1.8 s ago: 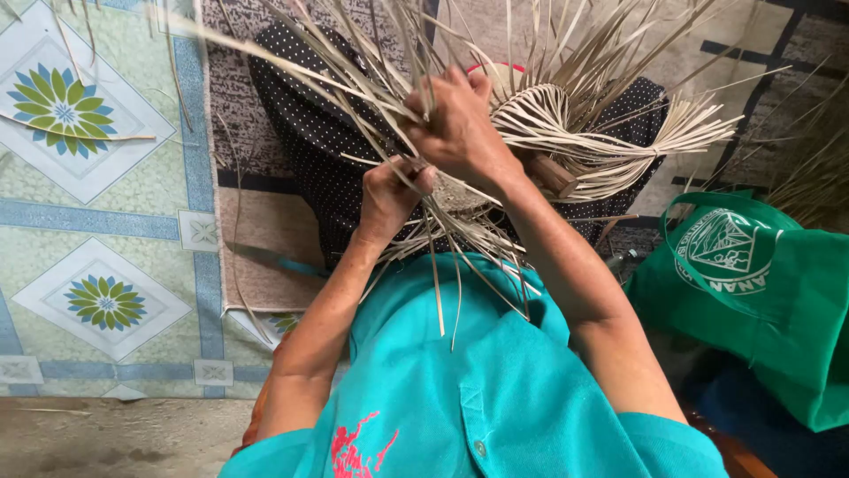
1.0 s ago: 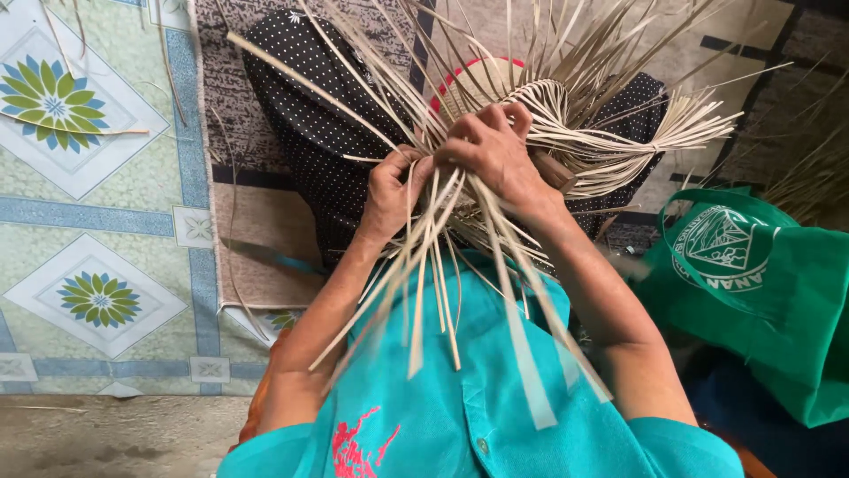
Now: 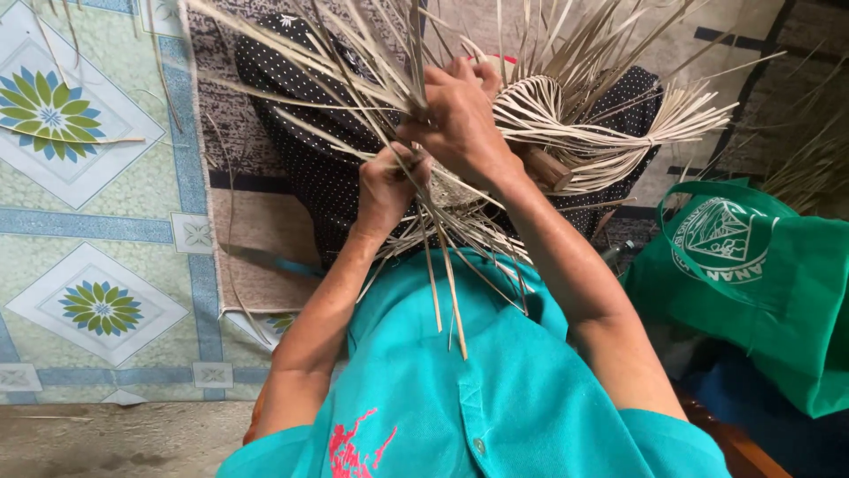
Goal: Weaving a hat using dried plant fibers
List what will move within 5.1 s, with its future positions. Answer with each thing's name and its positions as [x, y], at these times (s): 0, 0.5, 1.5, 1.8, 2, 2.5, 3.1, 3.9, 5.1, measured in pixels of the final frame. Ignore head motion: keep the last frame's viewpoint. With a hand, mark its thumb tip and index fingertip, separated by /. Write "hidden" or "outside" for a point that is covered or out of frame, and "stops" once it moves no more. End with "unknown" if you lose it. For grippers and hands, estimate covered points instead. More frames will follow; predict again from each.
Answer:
left hand: [430, 161]/[423, 168] [430, 165]/[432, 163] [435, 160]/[433, 162] [443, 162]/[442, 160] [446, 163]/[444, 159] [447, 163]/[447, 169] [453, 149]/[448, 148] [452, 149]/[445, 159] [453, 147]/[447, 148]
right hand: [396, 129]/[414, 132] [446, 170]/[448, 161] [436, 160]/[452, 149] [436, 148]/[455, 142] [434, 145]/[444, 138] [443, 151]/[453, 145] [463, 135]/[463, 129] [446, 122]/[449, 124] [481, 139]/[473, 144]

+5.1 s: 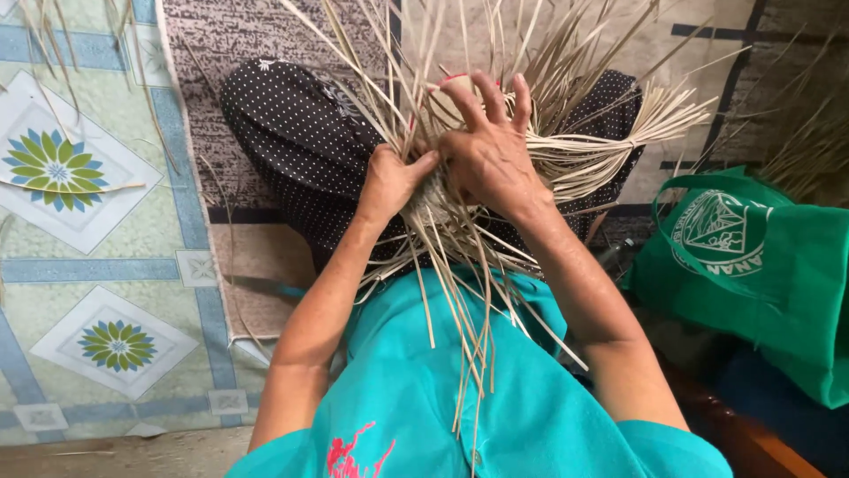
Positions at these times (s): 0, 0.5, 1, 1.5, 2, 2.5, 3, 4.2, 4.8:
partly woven straw hat on a wooden form: [471, 157] [470, 152] [481, 153] [477, 156] [459, 145] [466, 147] [467, 157] [461, 159] [485, 187]
left hand: [434, 160]/[428, 161] [433, 158]/[421, 166] [451, 155]/[437, 162] [444, 150]/[426, 159] [440, 140]/[424, 172] [445, 148]/[435, 150] [421, 180]/[413, 199] [405, 205]/[411, 198] [402, 212]/[415, 197]
right hand: [458, 150]/[451, 156] [431, 115]/[440, 116] [472, 210]/[472, 206] [474, 163]/[475, 162] [429, 78]/[457, 78] outside [499, 272]/[496, 288] [380, 202]/[385, 188] [344, 2]/outside

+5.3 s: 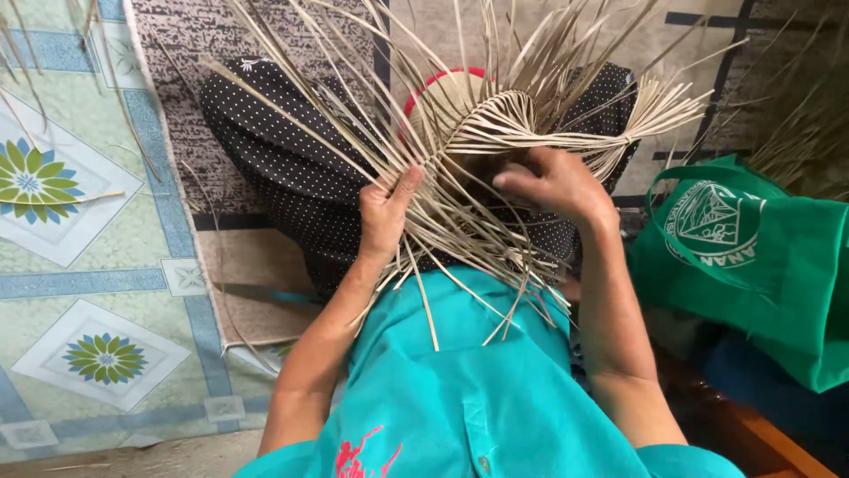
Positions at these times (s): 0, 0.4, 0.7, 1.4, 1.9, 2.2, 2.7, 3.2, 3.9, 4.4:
partly woven straw hat on a wooden form: [464, 153] [465, 146] [460, 149] [462, 152] [460, 150] [464, 149] [463, 155] [462, 149] [448, 151] [483, 152]
left hand: [416, 175]/[422, 183] [410, 189]/[414, 181] [413, 194]/[413, 177] [438, 220]/[438, 169] [454, 218]/[448, 170] [443, 214]/[435, 171] [401, 213]/[375, 192] [387, 175]/[379, 172] [373, 170]/[367, 161] [36, 107]/[38, 109]
right hand: [493, 185]/[517, 180] [498, 186]/[523, 181] [497, 173]/[524, 172] [432, 142]/[436, 139] [445, 232]/[460, 183] [565, 305]/[557, 283] [454, 248]/[466, 169] [419, 277]/[426, 213] [608, 255]/[614, 248] [624, 236]/[632, 221]

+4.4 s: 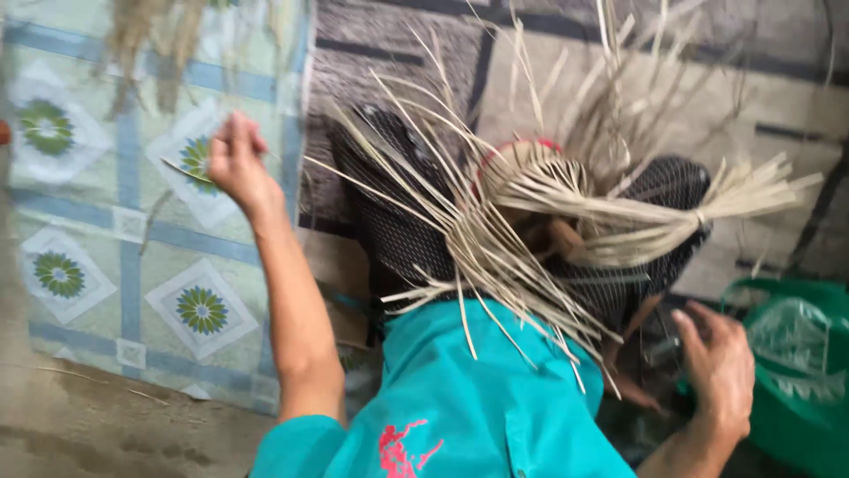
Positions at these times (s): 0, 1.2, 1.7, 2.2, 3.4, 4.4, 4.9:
long dried fiber strand: hidden hidden hidden [211, 46] [573, 319] [646, 244] [541, 240]
left hand: [236, 119]/[236, 120] [259, 25]/[258, 18] [259, 19]/[260, 24] [202, 53]/[200, 47] [565, 329]/[594, 340] [224, 165]/[232, 162] [147, 223]/[158, 218]

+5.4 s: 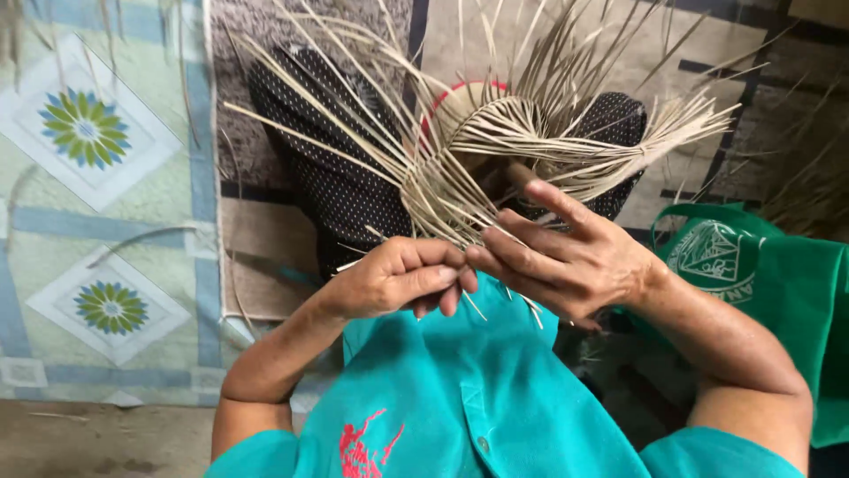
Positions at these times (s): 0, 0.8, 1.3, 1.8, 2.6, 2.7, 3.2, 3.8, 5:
long dried fiber strand: [471, 259] [581, 161] [491, 168] [483, 125] [415, 198] [436, 178] [505, 129] [443, 196] [401, 207]
left hand: [449, 274]/[476, 272] [339, 242]/[355, 243] [162, 218]/[174, 214] [221, 226]/[228, 209] [386, 218]/[401, 220] [375, 219]/[390, 221] [303, 229]/[312, 225] [405, 215]/[407, 213] [321, 273]/[321, 281]

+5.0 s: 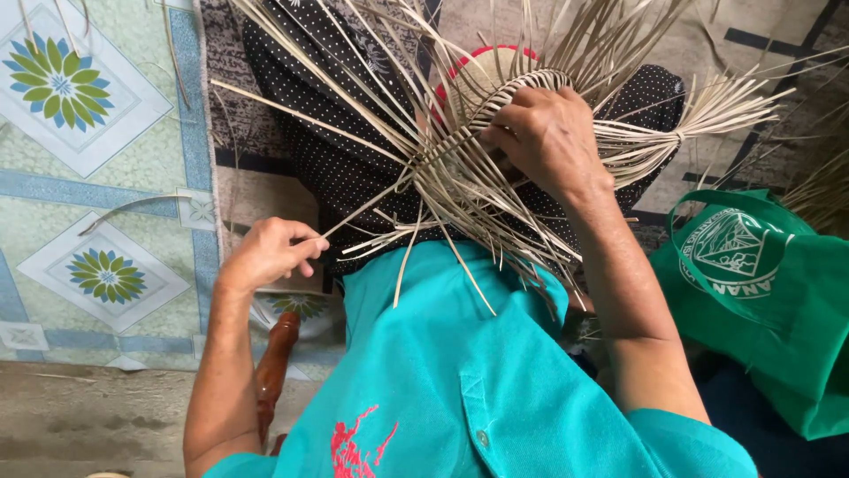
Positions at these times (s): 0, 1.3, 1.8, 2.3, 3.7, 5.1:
left hand: [320, 246]/[320, 254] [412, 172]/[412, 174] [417, 172]/[423, 169] [424, 167]/[430, 170] [433, 159]/[423, 159] [434, 156]/[433, 144]
right hand: [484, 131]/[500, 131] [458, 181]/[426, 166] [427, 180]/[426, 176] [438, 155]/[425, 149] [444, 137]/[439, 136] [453, 127]/[448, 127]

